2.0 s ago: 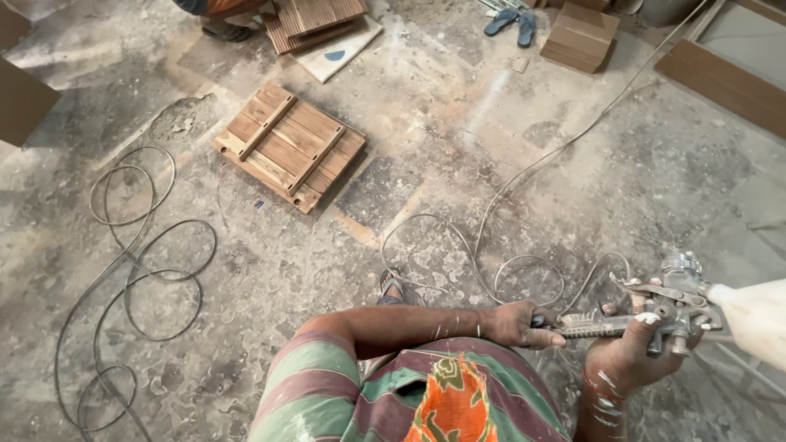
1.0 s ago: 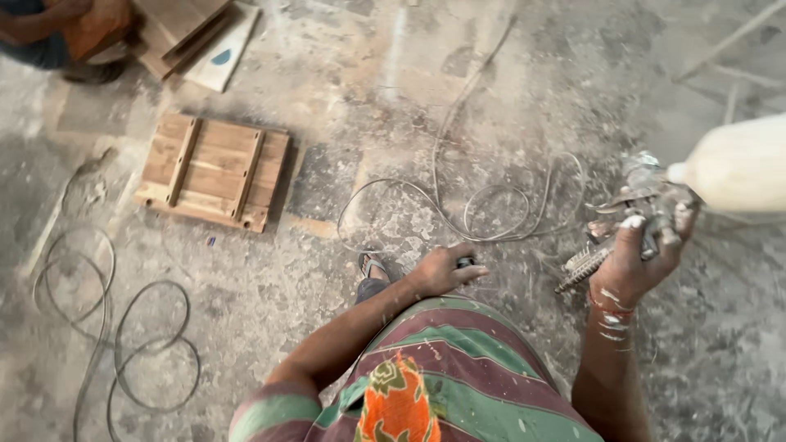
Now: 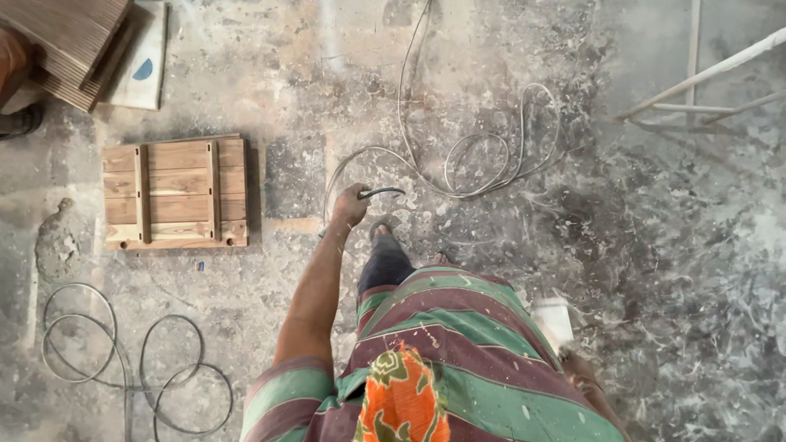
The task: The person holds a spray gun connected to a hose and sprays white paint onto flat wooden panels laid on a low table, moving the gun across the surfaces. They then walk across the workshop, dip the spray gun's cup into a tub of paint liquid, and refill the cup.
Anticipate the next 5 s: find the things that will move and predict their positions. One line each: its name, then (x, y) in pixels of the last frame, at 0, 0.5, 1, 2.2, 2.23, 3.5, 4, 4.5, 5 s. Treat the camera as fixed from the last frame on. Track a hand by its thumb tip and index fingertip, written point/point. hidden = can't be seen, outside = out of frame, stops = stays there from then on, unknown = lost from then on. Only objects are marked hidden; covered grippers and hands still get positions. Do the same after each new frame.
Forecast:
spray gun with white cup: (556, 336) (526, 264) (514, 289) (589, 413) (591, 421) outside (347, 375) (339, 362) (260, 343)
round white cup lid: (549, 303) (532, 224) (518, 254) (635, 417) (638, 427) outside (315, 389) (304, 353) (229, 329)
long grey air hose: (422, 178) (417, 171) (399, 160) stops
left hand: (373, 196)/(372, 185) (344, 79)/(353, 71) (316, 231)/(312, 230) (470, 248)/(461, 241) (482, 251)/(472, 244) (665, 441)/(658, 427) outside outside outside
right hand: (547, 345)/(551, 343) (513, 288)/(525, 274) (500, 308)/(510, 303) (557, 418)/(580, 427) (558, 424)/(583, 434) outside (372, 374)/(356, 363) (360, 377)/(361, 361) (272, 362)/(276, 346)

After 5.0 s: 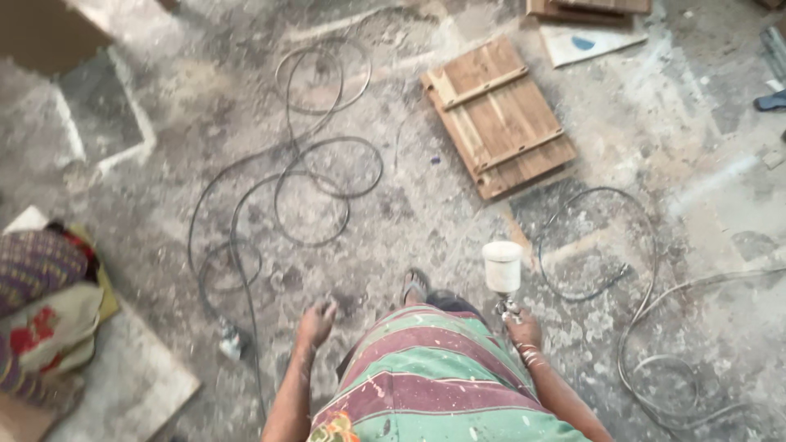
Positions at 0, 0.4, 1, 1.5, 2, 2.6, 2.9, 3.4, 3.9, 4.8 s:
spray gun with white cup: (505, 286) (476, 193) (453, 59) outside outside outside outside outside outside outside
round white cup lid: (502, 250) (472, 164) (460, 30) outside outside outside outside outside outside outside
left hand: (335, 299)/(330, 297) (313, 250)/(308, 256) (295, 29)/(292, 34) outside outside outside outside outside outside outside
right hand: (499, 309)/(507, 302) (475, 213)/(483, 206) (444, 77)/(458, 78) outside outside outside outside outside outside outside

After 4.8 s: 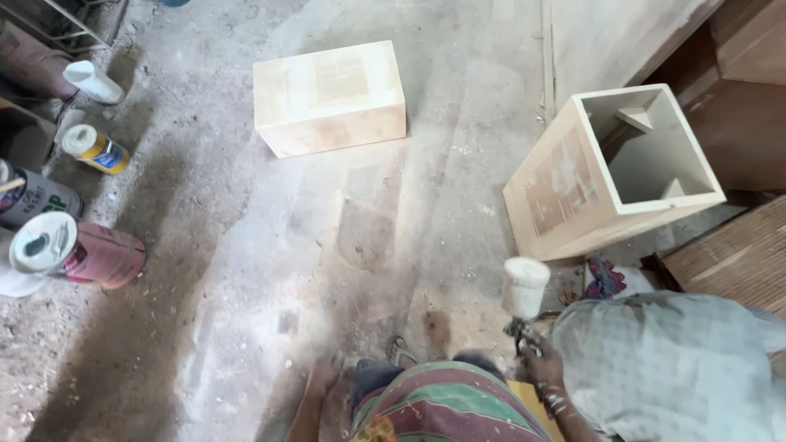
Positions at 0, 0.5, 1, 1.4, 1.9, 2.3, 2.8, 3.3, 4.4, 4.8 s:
spray gun with white cup: (522, 309) (508, 173) (515, 75) (554, 16) outside outside outside outside outside outside
round white cup lid: (527, 270) (516, 139) (525, 46) outside outside outside outside outside outside outside
left hand: (351, 350)/(343, 351) (382, 232)/(373, 238) (400, 147)/(393, 156) (413, 33)/(408, 44) (437, 9)/(428, 18) outside outside outside outside outside
right hand: (519, 343)/(524, 336) (512, 202)/(518, 189) (519, 97)/(520, 96) (550, 32)/(557, 28) outside outside outside outside outside outside

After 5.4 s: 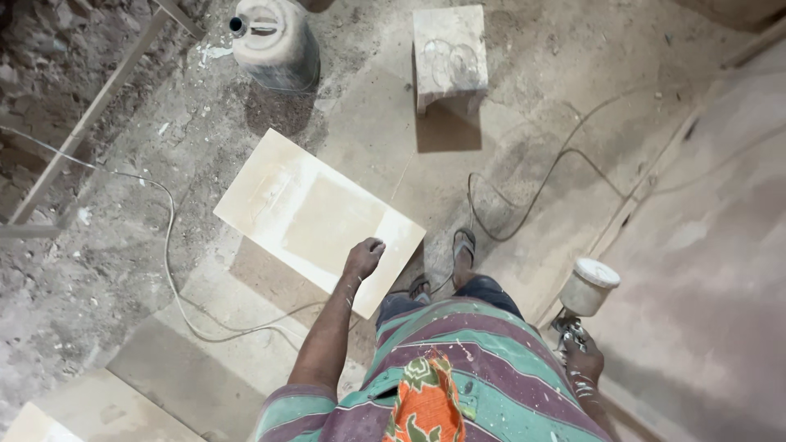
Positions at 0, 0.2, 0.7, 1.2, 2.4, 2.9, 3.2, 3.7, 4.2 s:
spray gun with white cup: (576, 307) (574, 246) (534, 134) (450, 25) outside outside outside outside outside
round white cup lid: (597, 273) (583, 208) (535, 97) outside outside outside outside outside outside
left hand: (386, 244)/(382, 242) (380, 246)/(374, 248) (359, 196)/(357, 202) (262, 124)/(265, 133) outside outside outside outside outside
right hand: (565, 330)/(573, 320) (567, 268)/(575, 257) (532, 152)/(537, 144) (453, 49)/(458, 47) outside outside outside outside outside

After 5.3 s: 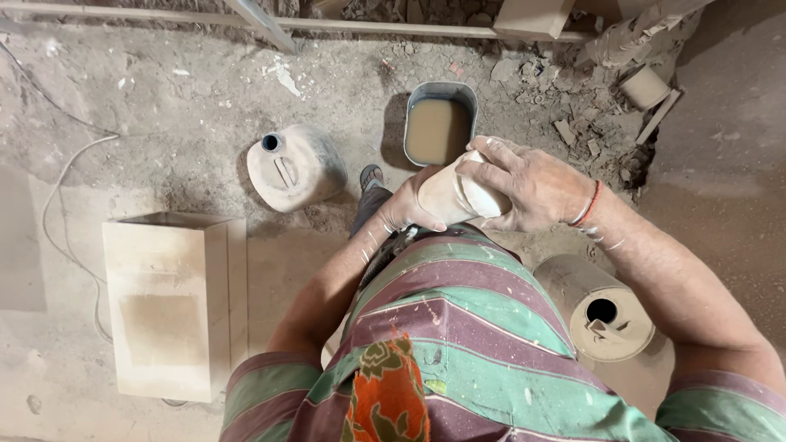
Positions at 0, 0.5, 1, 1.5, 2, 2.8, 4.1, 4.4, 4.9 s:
spray gun with white cup: (436, 205) (427, 197) (381, 175) (359, 168) (361, 183) (364, 198) (390, 166) (402, 163) (410, 150)
round white cup lid: (483, 185) (532, 163) (476, 200) (452, 181) (433, 138) (427, 122) (417, 130) (426, 132) (452, 116)
left hand: (444, 230)/(454, 171) (433, 230)/(437, 149) (390, 203)/(389, 123) (365, 189)/(349, 137) (370, 190)/(359, 161) (371, 205)/(357, 178) (407, 192)/(405, 150) (412, 189)/(430, 135) (415, 162)/(417, 120)
right hand: (490, 228)/(467, 161) (579, 161)/(523, 119) (515, 189)/(477, 172) (477, 174)/(461, 169) (435, 123)/(435, 134) (428, 107)/(430, 119) (401, 147)/(407, 106) (420, 155)/(407, 97) (424, 140)/(447, 83)

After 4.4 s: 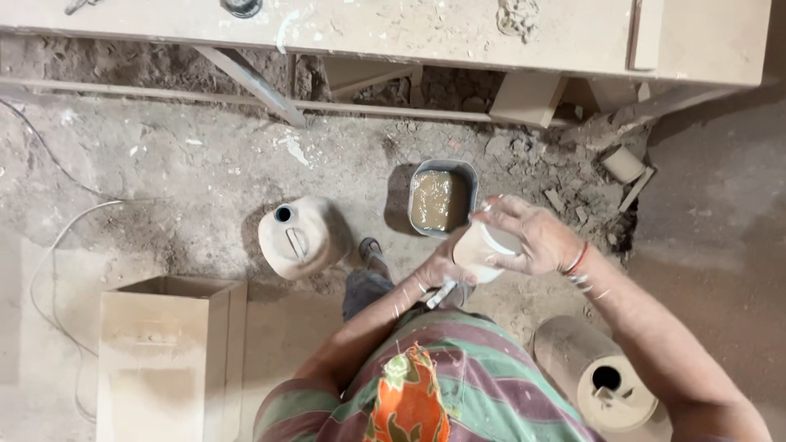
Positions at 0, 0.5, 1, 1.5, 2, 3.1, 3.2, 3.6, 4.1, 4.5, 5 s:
spray gun with white cup: (467, 260) (470, 245) (489, 235) (489, 214) (481, 198) (478, 200) (479, 200) (479, 203) stops
round white cup lid: (497, 239) (514, 220) (533, 202) (552, 210) (542, 192) (535, 198) (536, 199) (533, 199) (536, 203) stops
left hand: (473, 283)/(483, 230) (474, 257)/(469, 214) (453, 275)/(447, 254) (446, 240)/(443, 219) (441, 228)/(436, 207) (436, 226)/(432, 205) (437, 225)/(432, 206) (437, 230)/(430, 211) stops
right hand: (491, 259)/(479, 208) (490, 242)/(506, 191) (501, 225)/(528, 179) (540, 244)/(544, 166) (533, 224)/(551, 157) (528, 229)/(529, 163) (527, 230)/(526, 166) (526, 233)/(526, 166) (523, 231)/(538, 162) stops

